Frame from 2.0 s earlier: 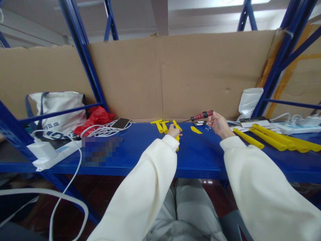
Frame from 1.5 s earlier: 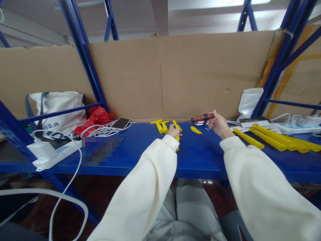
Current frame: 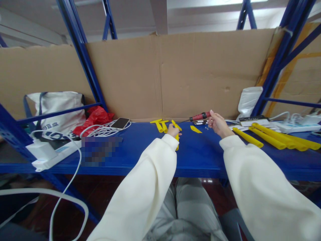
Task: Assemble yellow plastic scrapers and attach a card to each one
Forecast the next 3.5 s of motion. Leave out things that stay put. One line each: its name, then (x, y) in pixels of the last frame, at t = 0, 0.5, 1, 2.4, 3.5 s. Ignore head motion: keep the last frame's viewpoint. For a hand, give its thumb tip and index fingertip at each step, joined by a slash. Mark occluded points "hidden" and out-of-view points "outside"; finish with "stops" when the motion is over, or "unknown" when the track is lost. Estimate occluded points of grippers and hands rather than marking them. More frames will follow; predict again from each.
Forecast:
red and black screwdriver: (199, 117) (200, 120) (202, 122) (193, 134) (193, 134)
left hand: (179, 131)/(176, 124) (180, 131)/(176, 124) (179, 130)/(174, 122) (181, 131)/(183, 126) (180, 130)/(182, 126)
right hand: (208, 108)/(212, 116) (207, 113)/(210, 118) (212, 116)/(215, 118) (202, 126)/(201, 123) (199, 117)/(197, 118)

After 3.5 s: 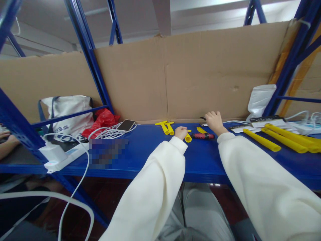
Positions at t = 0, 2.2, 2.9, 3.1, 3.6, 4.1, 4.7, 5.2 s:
yellow plastic scraper: (187, 136) (187, 135) (187, 135) (187, 135) (183, 130) (178, 129) (176, 127) (190, 127)
black and white card: (205, 118) (187, 120) (193, 115) (192, 116) (192, 116) (194, 118) (195, 121) (189, 123)
left hand: (187, 132)/(189, 127) (179, 125)/(181, 126) (180, 126)/(181, 125) (187, 129)/(181, 128) (185, 130)/(181, 126) (177, 122)/(176, 124) (172, 123)/(172, 122) (178, 121)/(179, 122)
right hand: (207, 118)/(204, 119) (198, 120)/(198, 121) (197, 119)/(202, 121) (197, 119)/(202, 121) (197, 120)/(202, 122) (201, 115)/(207, 118) (203, 115)/(208, 117) (196, 119)/(201, 122)

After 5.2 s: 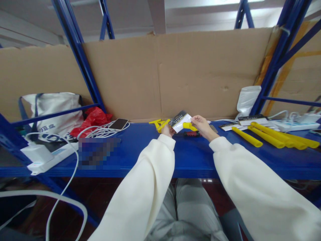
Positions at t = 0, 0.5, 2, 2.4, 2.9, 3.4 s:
yellow plastic scraper: (182, 125) (188, 133) (190, 134) (195, 129) (240, 122) (254, 131)
black and white card: (181, 121) (180, 120) (177, 122) (187, 113) (228, 106) (239, 122)
right hand: (187, 118)/(192, 120) (187, 117)/(193, 120) (182, 131)/(179, 130) (191, 126)/(184, 121) (229, 117)/(226, 114) (242, 124)/(240, 125)

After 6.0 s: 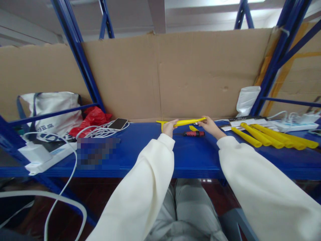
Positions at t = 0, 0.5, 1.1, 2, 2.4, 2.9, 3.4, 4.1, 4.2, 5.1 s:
yellow plastic scraper: (189, 122) (190, 125) (183, 125) (176, 130) stops
thin metal blade: hidden hidden hidden hidden (212, 128) (212, 127) (202, 117) (185, 122) stops
left hand: (175, 122)/(178, 119) (184, 131)/(186, 127) (181, 130)/(180, 128) (179, 131)/(178, 128) (179, 133)/(178, 131) (179, 133)/(179, 131) (180, 129)/(179, 127) (181, 128)/(181, 126) (181, 128)/(181, 126) (181, 128)/(185, 123)
right hand: (197, 122)/(198, 116) (199, 117)/(199, 116) (188, 123)/(186, 119) (207, 123)/(205, 124) (210, 125)/(218, 126) (210, 126)/(217, 127) (203, 120)/(205, 123) (186, 125)/(190, 128) (186, 125)/(190, 128) (189, 127)/(188, 129)

